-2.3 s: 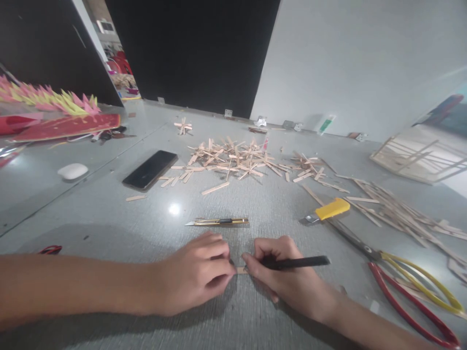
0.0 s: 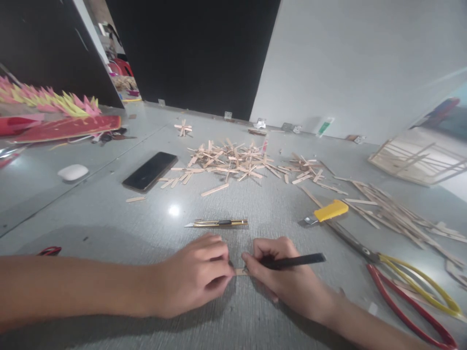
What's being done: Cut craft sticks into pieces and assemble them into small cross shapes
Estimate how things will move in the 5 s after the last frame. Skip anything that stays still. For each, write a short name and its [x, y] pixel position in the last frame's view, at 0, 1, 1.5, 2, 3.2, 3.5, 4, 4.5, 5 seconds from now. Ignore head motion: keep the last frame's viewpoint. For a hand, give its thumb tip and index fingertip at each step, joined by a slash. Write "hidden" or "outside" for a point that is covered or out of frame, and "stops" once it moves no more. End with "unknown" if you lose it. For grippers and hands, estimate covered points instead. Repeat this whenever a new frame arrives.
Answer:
black pen: [290, 262] [291, 258] [289, 262] [291, 263] [293, 261] [292, 260] [294, 259] [300, 252] [293, 277]
marked wooden craft stick: [241, 272] [242, 272] [241, 273] [241, 272] [243, 273] [243, 273] [244, 273] [237, 294] [233, 277]
left hand: [230, 269]/[232, 285] [229, 270]/[233, 283] [230, 269]/[232, 282] [230, 269]/[232, 283] [229, 269]/[233, 283] [230, 269]/[237, 282] [231, 269]/[236, 284] [220, 257]/[234, 273] [241, 309]/[242, 261]
right hand: [243, 255]/[267, 274] [246, 253]/[268, 273] [243, 256]/[267, 274] [247, 256]/[272, 272] [251, 256]/[274, 272] [253, 259]/[277, 272] [253, 261]/[274, 275] [249, 247]/[274, 265] [238, 261]/[254, 279]

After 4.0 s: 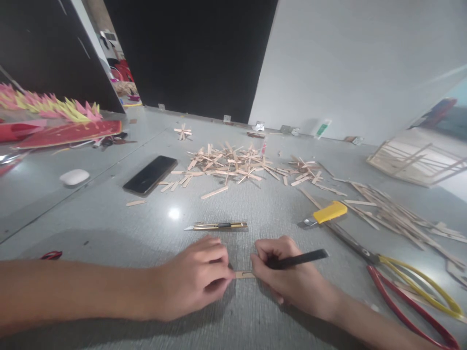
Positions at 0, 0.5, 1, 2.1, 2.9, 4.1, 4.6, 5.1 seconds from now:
black pen: [293, 261] [299, 253] [291, 279] [284, 275] stops
marked wooden craft stick: [243, 275] [237, 296] [233, 280] stops
left hand: [230, 272]/[236, 286] [219, 260]/[234, 275] [241, 312]/[241, 264] [245, 316]/[240, 265] [244, 314]/[243, 263] [243, 314]/[244, 262] [241, 314]/[243, 261] [242, 312]/[240, 260]
right hand: [253, 263]/[273, 277] [248, 249]/[273, 267] [237, 264]/[253, 281] [235, 260]/[256, 285] [236, 263]/[257, 288] [237, 268]/[262, 289] stops

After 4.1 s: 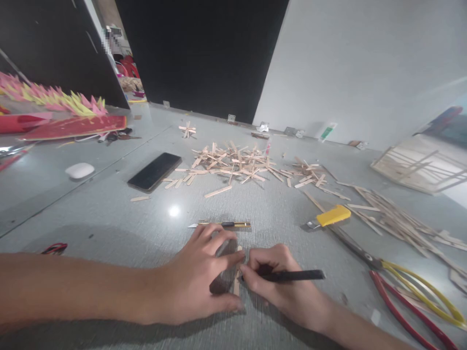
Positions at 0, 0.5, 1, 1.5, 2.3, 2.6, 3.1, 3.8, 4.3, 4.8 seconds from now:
black pen: [286, 276] [286, 277] [287, 276] [288, 274] [298, 264] [298, 265] [292, 274] [291, 276] stops
marked wooden craft stick: [237, 279] [237, 279] [238, 280] [237, 280] [240, 265] [240, 264] [241, 278] stops
left hand: [245, 314]/[247, 262] [244, 314]/[246, 261] [245, 312]/[243, 260] [245, 315]/[247, 260] [243, 292]/[246, 245] [244, 288]/[246, 236] [242, 313]/[251, 261] [240, 312]/[251, 259] stops
right hand: [240, 268]/[266, 289] [240, 268]/[266, 287] [242, 268]/[265, 286] [241, 266]/[265, 285] [252, 249]/[267, 269] [251, 247]/[266, 269] [244, 261]/[266, 280] [245, 260]/[264, 280] [245, 264]/[269, 282] [246, 265]/[270, 282]

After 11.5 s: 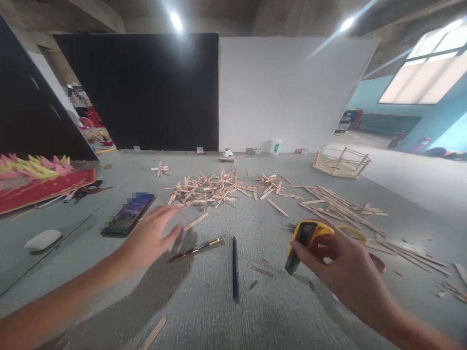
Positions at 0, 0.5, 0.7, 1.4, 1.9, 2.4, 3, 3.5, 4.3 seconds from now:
black pen: [235, 267] [235, 267] [232, 255] [240, 244] stops
marked wooden craft stick: [153, 333] [153, 333] [143, 341] [191, 293] [191, 293] [229, 296] [231, 296] [237, 291] [237, 285]
yellow utility knife: [302, 241] [259, 288] [240, 307] [286, 252] [286, 255] [287, 261] [286, 259] [291, 260] [292, 272]
left hand: [181, 223]/[183, 213] [174, 253]/[168, 265] [149, 339]/[140, 317] [192, 271]/[199, 276] [185, 273]/[189, 281] [214, 283]/[220, 289] [211, 295]/[228, 284] [219, 313]/[234, 288] [223, 342]/[244, 294]

